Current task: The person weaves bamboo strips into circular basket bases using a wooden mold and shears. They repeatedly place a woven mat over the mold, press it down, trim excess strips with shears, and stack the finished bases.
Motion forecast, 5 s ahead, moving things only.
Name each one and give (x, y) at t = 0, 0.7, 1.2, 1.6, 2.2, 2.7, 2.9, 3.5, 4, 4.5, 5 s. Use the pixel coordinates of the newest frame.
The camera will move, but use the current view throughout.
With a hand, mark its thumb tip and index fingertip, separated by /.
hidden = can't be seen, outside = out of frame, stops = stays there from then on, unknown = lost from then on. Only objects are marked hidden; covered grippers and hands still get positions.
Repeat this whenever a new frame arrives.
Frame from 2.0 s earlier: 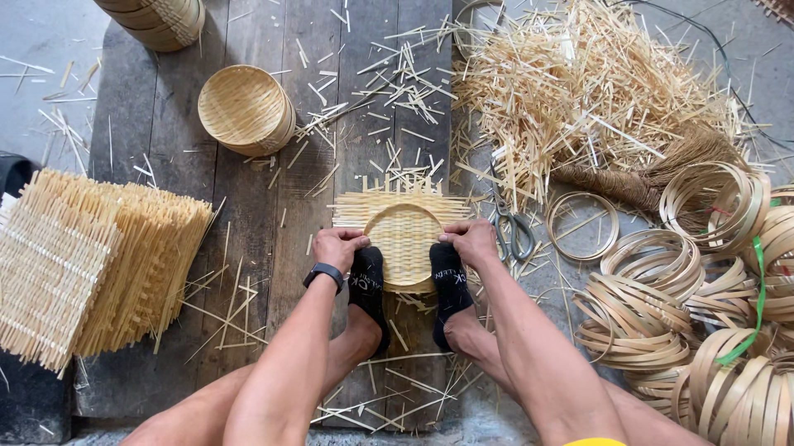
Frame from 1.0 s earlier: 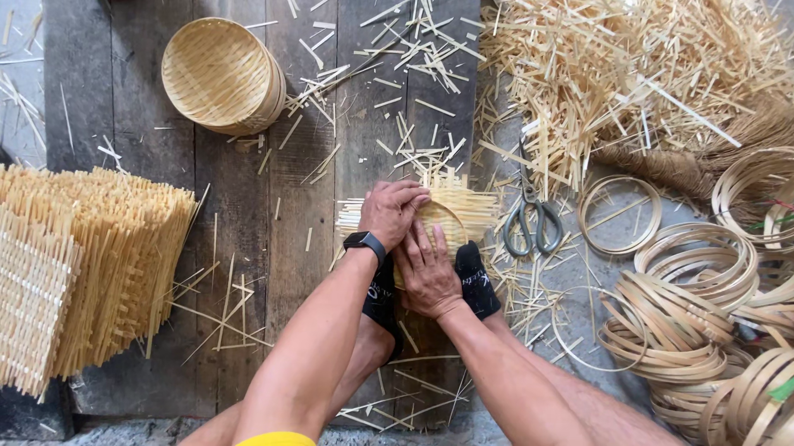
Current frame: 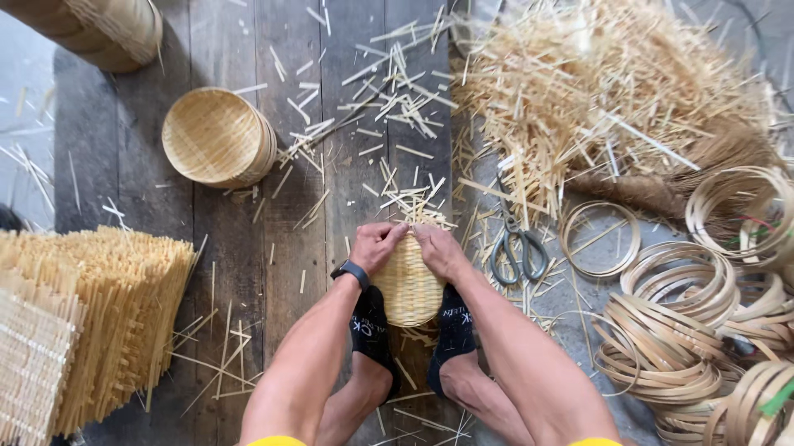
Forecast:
woven bamboo mat: (408, 275) (428, 279) (426, 275) (417, 293) (420, 292) (419, 292) (423, 294) (416, 295) stops
bamboo ring: (408, 275) (429, 282) (425, 276) (419, 295) (421, 295) (421, 298) (424, 301) (418, 299) stops
round wooden mold: hidden (427, 278) (424, 274) (421, 293) (424, 295) (423, 297) (425, 301) (422, 297) stops
metal shears: (514, 239) (514, 239) (509, 241) (519, 294) (485, 286) (486, 275) (478, 275) (483, 277) (480, 274) stops
left hand: (405, 227)/(404, 230) (412, 325)/(418, 313) (446, 309)/(434, 262) (431, 330)/(429, 268) (439, 322)/(405, 268) (428, 328)/(424, 269) (417, 332)/(433, 274) (417, 325)/(418, 270) (435, 327)/(431, 272) (438, 329)/(437, 283) (435, 339)/(441, 287)
right hand: (417, 225)/(418, 234) (539, 280)/(547, 271) (516, 275)/(529, 253) (509, 322)/(528, 319) (508, 291)/(515, 289) (500, 281)/(513, 272) (496, 275)/(505, 271) (502, 280)/(509, 278) (507, 277)/(510, 271) (502, 275)/(506, 271) (501, 278)/(502, 268)

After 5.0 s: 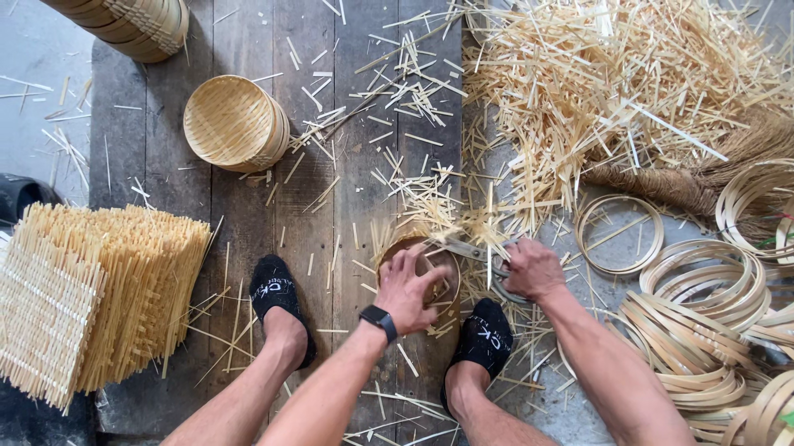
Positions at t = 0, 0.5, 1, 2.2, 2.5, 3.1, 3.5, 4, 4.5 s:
bamboo ring: (419, 273) (420, 270) (419, 268) (427, 277) (429, 285) (424, 287) (423, 287) (416, 289) (418, 276)
round wooden mold: (422, 273) (421, 271) (421, 268) (430, 283) (430, 283) (426, 290) (423, 289) (416, 289) (432, 283)
metal shears: (484, 256) (489, 255) (492, 253) (532, 240) stops
left hand: (434, 310)/(443, 259) (441, 293)/(429, 241) (430, 298)/(429, 242) (426, 243)/(415, 235) (433, 247)/(426, 241) (389, 276)/(385, 271) (388, 274)/(383, 270) (405, 312)/(407, 303) (405, 294)/(404, 276)
right hand: (511, 258)/(512, 249) (511, 257)/(519, 258) (511, 255)/(518, 256) (469, 277)/(473, 270) (457, 276)/(460, 276) (459, 290)/(461, 289) (458, 290)/(459, 285) (451, 298)/(453, 299) (436, 301)/(463, 259)

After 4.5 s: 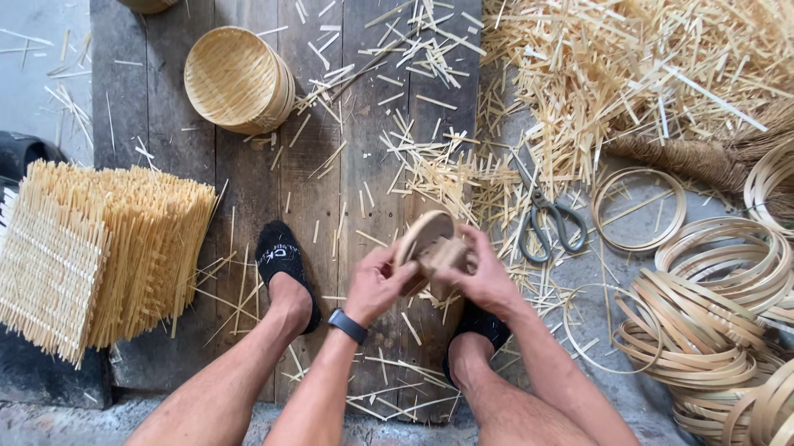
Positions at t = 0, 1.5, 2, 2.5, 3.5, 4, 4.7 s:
woven bamboo mat: (422, 245) (219, 77) (219, 80) (214, 70) stops
bamboo ring: (422, 245) (219, 77) (219, 80) (214, 70) stops
round wooden mold: (437, 251) (453, 293) (451, 289) (448, 290) (414, 234) stops
woven bamboo mat: (46, 273) (46, 273) (46, 273) (46, 273) (28, 255) (34, 255) (62, 240)
left hand: (409, 264)/(409, 247) (242, 126)/(248, 113) (241, 122)/(246, 110) (259, 124)/(242, 96) (80, 306)/outside (49, 304)/(58, 291) (101, 256)/(84, 237)
right hand: (440, 272)/(469, 231) (483, 292)/(464, 268) (483, 287)/(466, 269) (478, 289)/(461, 268) (460, 254)/(452, 260) stops

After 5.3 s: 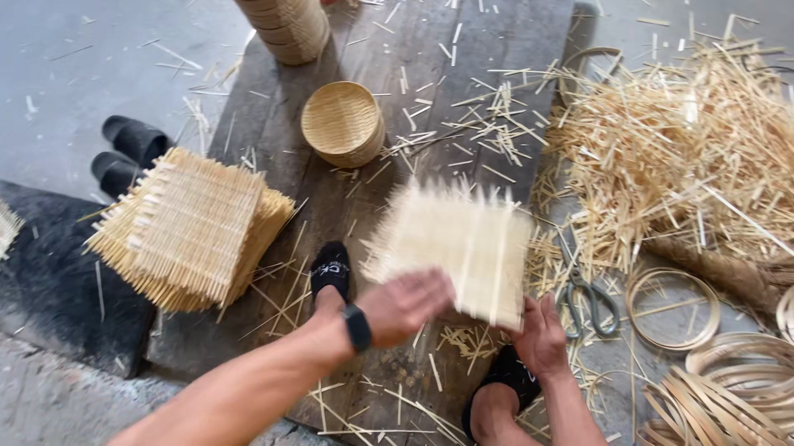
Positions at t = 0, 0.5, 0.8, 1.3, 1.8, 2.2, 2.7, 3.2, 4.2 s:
woven bamboo mat: (453, 254) (475, 285) (474, 285) (476, 282) (479, 282) (477, 281) (492, 278) (500, 284) (500, 284)
bamboo ring: (672, 310) (672, 310) (672, 310) (672, 310) (672, 310) (672, 310) (672, 310) (705, 331) outside
left hand: (418, 303)/(454, 288) (432, 280)/(425, 270) (427, 282)/(424, 273) (430, 281)/(421, 273) (429, 281)/(421, 273) (430, 280)/(421, 270) (439, 277)/(413, 251) (429, 250)/(397, 223) (553, 271)/(580, 339)
right hand: (538, 303)/(507, 298) (504, 304)/(509, 296) (504, 307)/(509, 298) (506, 306)/(512, 297) (503, 305)/(509, 299) (500, 303)/(510, 302) (531, 300)/(541, 298) (651, 339)/(654, 344) (577, 351)/(580, 328)

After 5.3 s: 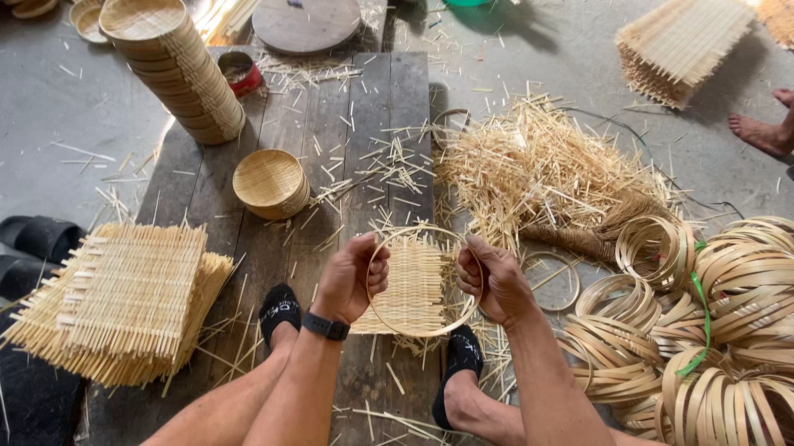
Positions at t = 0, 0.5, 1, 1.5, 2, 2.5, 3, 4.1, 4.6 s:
woven bamboo mat: (403, 285) (403, 285) (403, 285) (403, 285) (403, 285) (403, 285) (403, 285) (392, 273) (392, 272)
bamboo ring: (423, 280) (405, 286) (386, 297) (385, 294) (387, 295) (388, 295) (387, 300) (395, 286) (393, 280)
left hand: (371, 237)/(379, 258) (361, 237)/(365, 255) (351, 291)/(348, 287) (352, 292)/(347, 287) (354, 293)/(348, 288) (354, 294)/(348, 287) (353, 296)/(350, 290) (395, 264)/(395, 259) (394, 260)/(393, 262)
right hand: (476, 241)/(467, 265) (449, 249)/(443, 259) (420, 293)/(421, 286) (420, 291)/(420, 283) (422, 289)/(423, 284) (421, 291)/(421, 286) (421, 292)/(424, 286) (376, 327)/(378, 282) (396, 264)/(396, 253)

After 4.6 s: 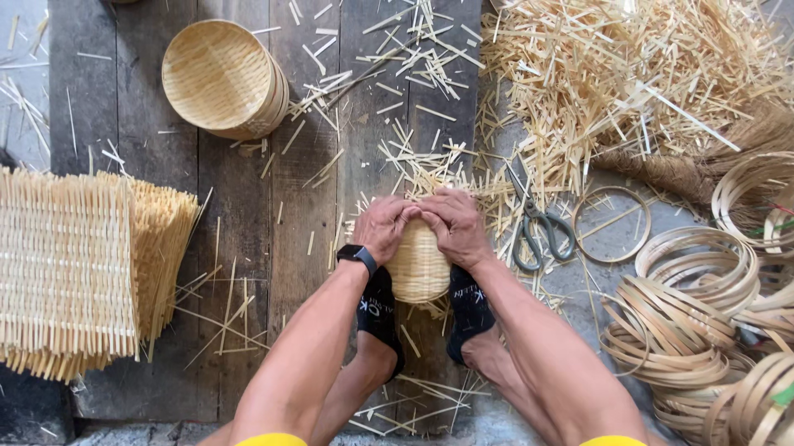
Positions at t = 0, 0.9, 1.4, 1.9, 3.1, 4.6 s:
round wooden mold: hidden hidden (420, 218) (411, 251) (420, 240) (435, 256)
metal shears: (536, 225) (536, 225) (536, 225) (526, 240) (498, 266) (494, 240)
woven bamboo mat: (418, 254) (408, 257) (414, 229) (409, 247) (415, 235) (431, 249)
bamboo ring: (418, 254) (409, 257) (417, 228) (411, 251) (419, 240) (434, 255)
left hand: (417, 209)/(415, 206) (404, 202)/(400, 216) (404, 267)/(420, 253) (441, 254)/(371, 233) (435, 260)/(407, 213) (449, 282)/(445, 228)
right hand: (421, 221)/(421, 203) (426, 206)/(421, 222) (610, 264)/(613, 259) (527, 270)/(548, 245) (488, 283)/(510, 275) (504, 255)/(527, 236)

